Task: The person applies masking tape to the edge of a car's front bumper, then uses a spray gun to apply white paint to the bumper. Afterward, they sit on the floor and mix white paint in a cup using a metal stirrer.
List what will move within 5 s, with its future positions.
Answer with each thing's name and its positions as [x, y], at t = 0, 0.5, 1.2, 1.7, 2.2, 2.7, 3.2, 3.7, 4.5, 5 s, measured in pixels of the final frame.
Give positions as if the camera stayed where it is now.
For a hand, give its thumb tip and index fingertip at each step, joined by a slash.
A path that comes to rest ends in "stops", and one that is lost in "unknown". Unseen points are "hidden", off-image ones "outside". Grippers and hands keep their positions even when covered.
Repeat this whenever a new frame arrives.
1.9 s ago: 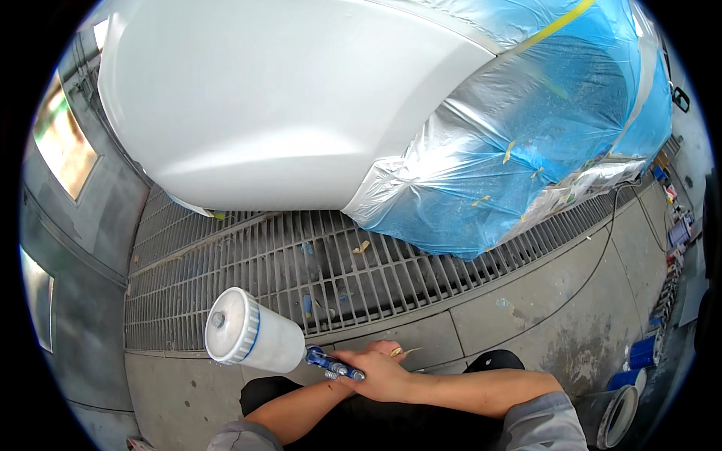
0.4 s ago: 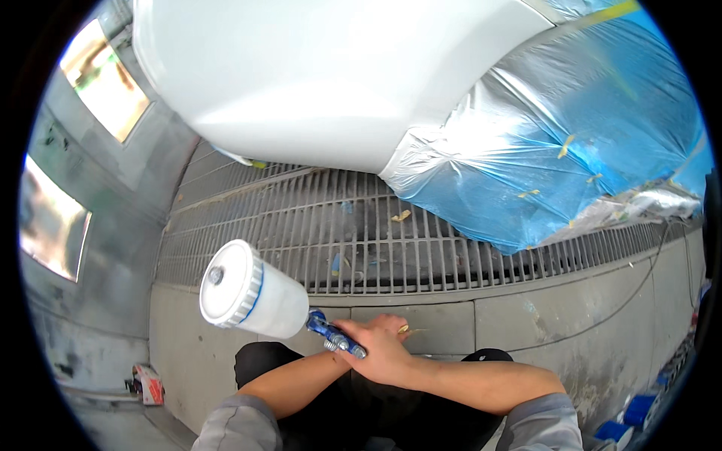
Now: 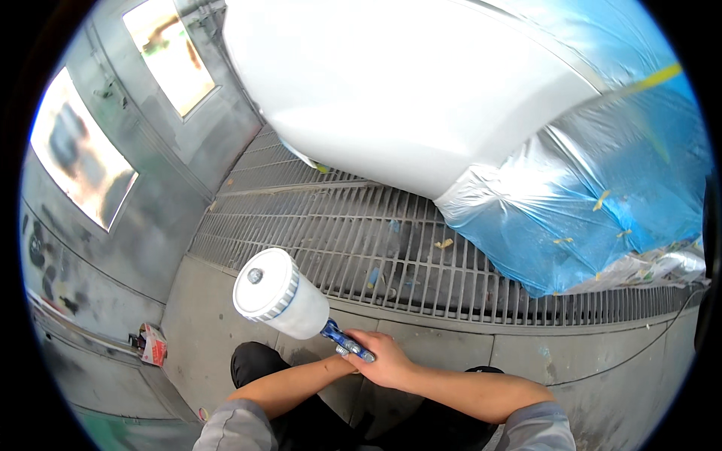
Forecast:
blue spray gun with white cup: [323, 325] [282, 302] [257, 271] [286, 278] [278, 277] [242, 264] [233, 261] [277, 279] [211, 302] [243, 293]
white spray gun cup lid: [264, 283] [245, 261] [244, 246] [294, 236] [286, 225] [230, 210] [213, 205] [274, 218] [167, 263] [233, 234]
crumpled yellow masking tape: hidden hidden hidden hidden hidden hidden hidden [271, 271] [267, 285] [267, 300]
small strip of masking tape: hidden hidden hidden hidden hidden hidden hidden [283, 277] [288, 279] [301, 300]
black air hose: [637, 353] [552, 400] [291, 315] [335, 349] [376, 411] [456, 434] [452, 434] [424, 428] [372, 428] [388, 427]
left hand: [388, 358]/[385, 354] [368, 346]/[368, 342] [345, 334]/[349, 331] [356, 352]/[361, 349] [340, 328]/[344, 324] [284, 300]/[287, 294] [250, 279]/[248, 273] [273, 282]/[273, 275] [284, 285]/[285, 282] [291, 303]/[293, 298]
right hand: [346, 354]/[345, 332] [293, 330]/[300, 311] [257, 292]/[260, 270] [274, 303]/[288, 287] [265, 298]/[282, 287] [241, 293]/[255, 279] [233, 291]/[246, 277] [270, 310]/[286, 299] [221, 332]/[223, 309] [240, 322]/[252, 308]

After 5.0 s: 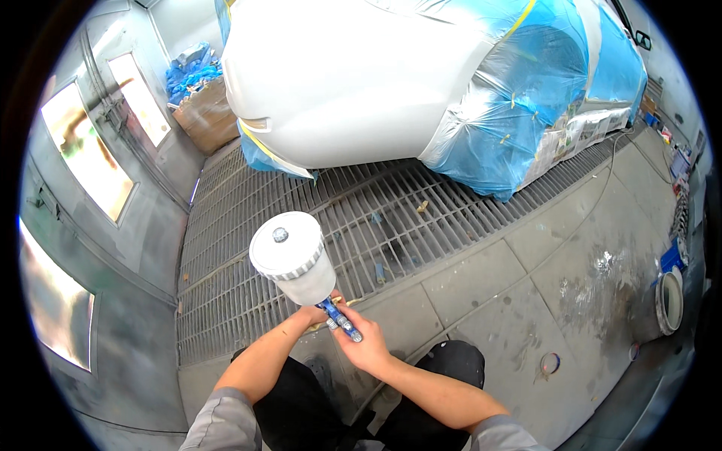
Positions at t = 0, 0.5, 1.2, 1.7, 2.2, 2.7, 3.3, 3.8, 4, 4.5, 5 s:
white spray gun cup lid: [285, 244] [280, 252] [283, 243] [281, 237] [283, 237] [290, 238] [300, 233] [306, 232] stops
black air hose: [519, 280] [538, 268] [537, 271] [537, 275] [534, 274] [532, 273] [532, 277] [537, 272] [533, 275] stops
left hand: [345, 310]/[342, 307] [339, 320]/[337, 315] [335, 325]/[336, 315] [329, 327]/[331, 317] [330, 325]/[330, 319] [337, 325]/[332, 322] [344, 324]/[335, 320] [341, 327]/[335, 319] [340, 329]/[336, 320] [341, 329]/[338, 320] [346, 326]/[340, 321]

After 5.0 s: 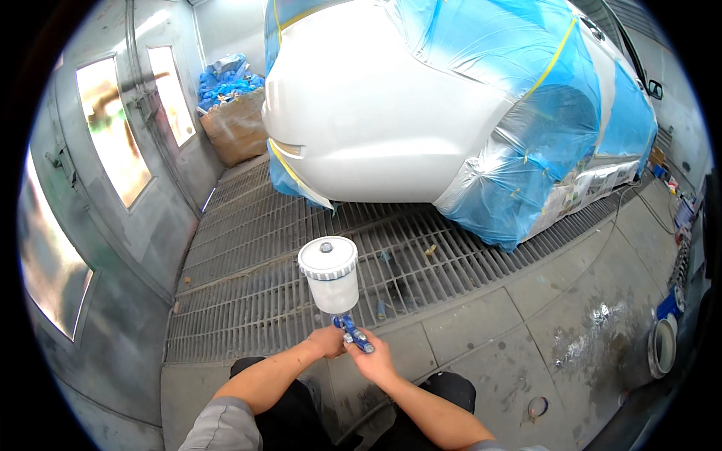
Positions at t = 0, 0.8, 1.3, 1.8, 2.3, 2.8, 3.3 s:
blue spray gun with white cup: [340, 313] [339, 314] [365, 311] [427, 324] [446, 430] hidden hidden
white spray gun cup lid: [327, 255] [325, 256] [342, 245] [408, 244] [429, 376] hidden hidden
crumpled yellow masking tape: hidden hidden hidden [438, 398] [134, 330] [134, 353] [133, 359]
small strip of masking tape: hidden hidden [400, 370] [529, 418] stops
black air hose: [527, 320] [525, 322] [478, 367] [493, 359] [348, 426] [190, 400] [72, 302]
left hand: [346, 352]/[340, 346] [348, 351]/[344, 348] [387, 369]/[386, 367] [436, 404]/[444, 400] [164, 334]/[165, 331] [146, 361]/[159, 360] [150, 363]/[158, 362]
right hand: [347, 341]/[353, 329] [346, 342]/[353, 330] [366, 351]/[378, 334] [415, 373]/[442, 350] outside/[463, 433] unknown

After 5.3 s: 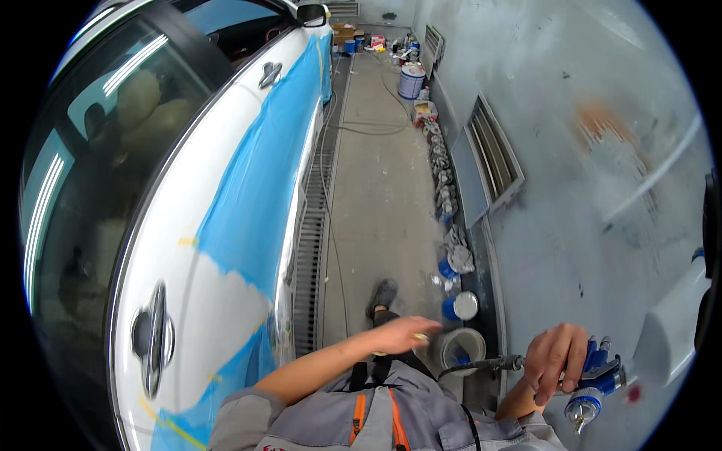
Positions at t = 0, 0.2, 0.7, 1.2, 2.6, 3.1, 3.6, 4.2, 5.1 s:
blue spray gun with white cup: [620, 370] [591, 165] [467, 24] [442, 11] [403, 13] [406, 39] [404, 41] [395, 41] [404, 47]
white spray gun cup lid: hidden hidden outside outside [418, 14] [419, 39] [415, 41] [398, 40] [410, 38]
crumpled yellow masking tape: [421, 336] [455, 284] [445, 145] [424, 87] [353, 27] [369, 35] hidden hidden hidden
black air hose: [457, 368] [478, 259] [446, 99] [424, 57] [387, 28] [386, 54] stops
left hand: [426, 343]/[435, 327] [459, 284]/[475, 268] [444, 130]/[448, 131] [421, 75]/[425, 76] [361, 23]/[360, 25] [371, 32]/[371, 33] [389, 30]/[392, 27] [394, 33]/[398, 33] [411, 36]/[414, 38]
right hand: [578, 385]/[567, 389] [564, 231]/[556, 227] [461, 44]/[463, 45] [439, 23]/[442, 25] [400, 22]/[401, 23] [404, 47]/[405, 48] [402, 49]/[404, 50] [394, 48]/[397, 48] [402, 54]/[406, 54]

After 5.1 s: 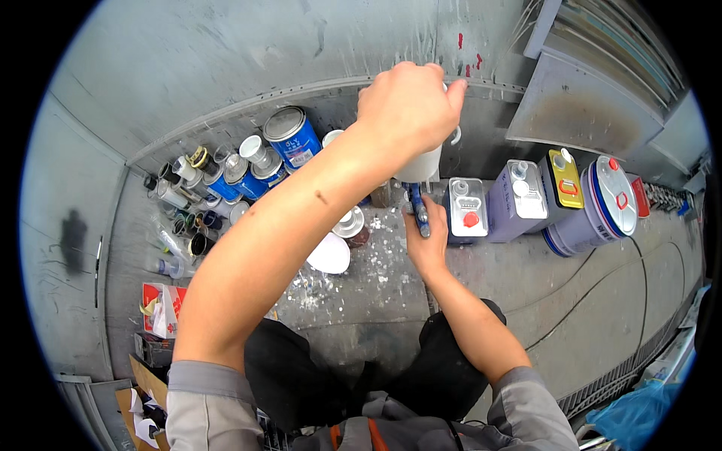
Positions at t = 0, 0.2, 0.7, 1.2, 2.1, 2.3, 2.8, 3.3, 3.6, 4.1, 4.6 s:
blue spray gun with white cup: [417, 189] [419, 196] [438, 212] [429, 145] stops
white spray gun cup lid: [423, 101] [356, 75] [206, 276] [276, 318] [279, 302] stops
black air hose: [570, 310] [580, 294] [432, 300] [429, 299] [420, 301] stops
white paper cone strainer: [331, 254] [331, 254] [331, 254] [331, 254] [331, 257] [331, 259] [326, 253] [313, 184] [435, 51] [459, 80] [459, 80]
perforated metal stirring stick: [312, 202] [312, 202] [312, 202] [312, 202] [312, 202] [312, 202] [329, 218] [341, 240] [336, 242] [343, 243] [324, 249]
left hand: [452, 85]/[426, 83] [341, 27]/[373, 48] [180, 257]/[205, 248] [257, 306]/[278, 303] [318, 270]/[319, 265] [318, 271]/[319, 266] [316, 275]/[317, 270] [288, 214]/[292, 206] [381, 72]/[382, 58] [220, 271]/[218, 268] [265, 276]/[253, 268]
right hand: [408, 218]/[421, 196] [409, 225]/[421, 204] [424, 233]/[431, 220] [432, 171]/[436, 174] [395, 218]/[410, 205] [340, 215]/[352, 195] [342, 218]/[346, 214] [353, 241]/[363, 247] [339, 249]/[345, 246] [355, 248]/[355, 241] [354, 251]/[352, 242]

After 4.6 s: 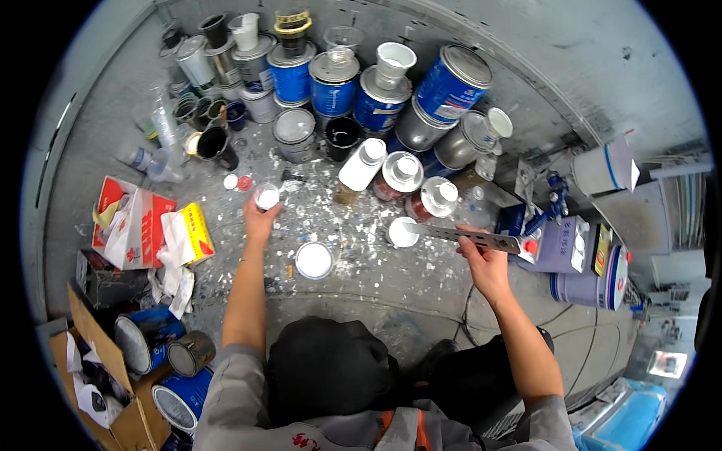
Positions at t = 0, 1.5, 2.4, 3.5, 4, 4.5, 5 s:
perforated metal stirring stick: [465, 236] [491, 251] [491, 254] [491, 260] [486, 277] [456, 250] [445, 237]
small clear cup of white paint: [266, 197] [399, 221] [403, 222] [392, 222] [393, 222] [363, 233] [261, 189]
left hand: [283, 208]/[268, 192] [380, 230]/[404, 214] [386, 229]/[407, 216] [376, 232]/[387, 203] [379, 231]/[385, 203] [363, 247]/[355, 216] [275, 201]/[257, 182]
right hand: [461, 240]/[458, 228] [458, 250]/[456, 238] [461, 252]/[458, 239] [456, 257]/[455, 243] [451, 269]/[449, 256] [441, 249]/[438, 237] [434, 243]/[433, 233]

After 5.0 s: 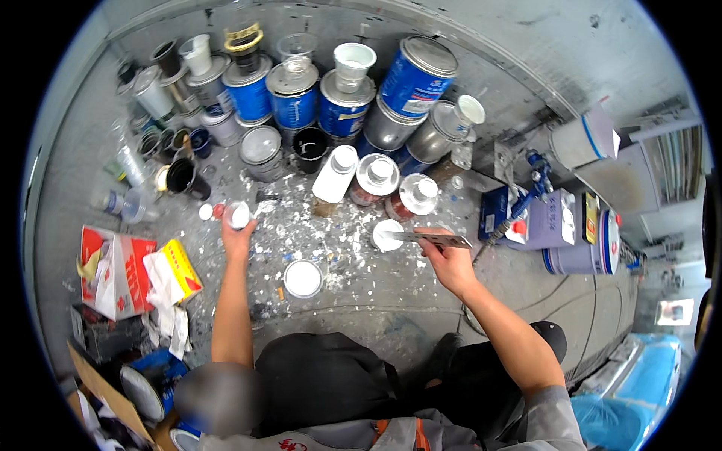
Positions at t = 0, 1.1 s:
perforated metal stirring stick: [431, 238] [453, 244]
mixing cup of white paint: [388, 236] [392, 250]
left hand: [253, 224]/[231, 208] [379, 270]/[390, 237]
right hand: [421, 243]/[417, 234] [444, 248]/[438, 243]

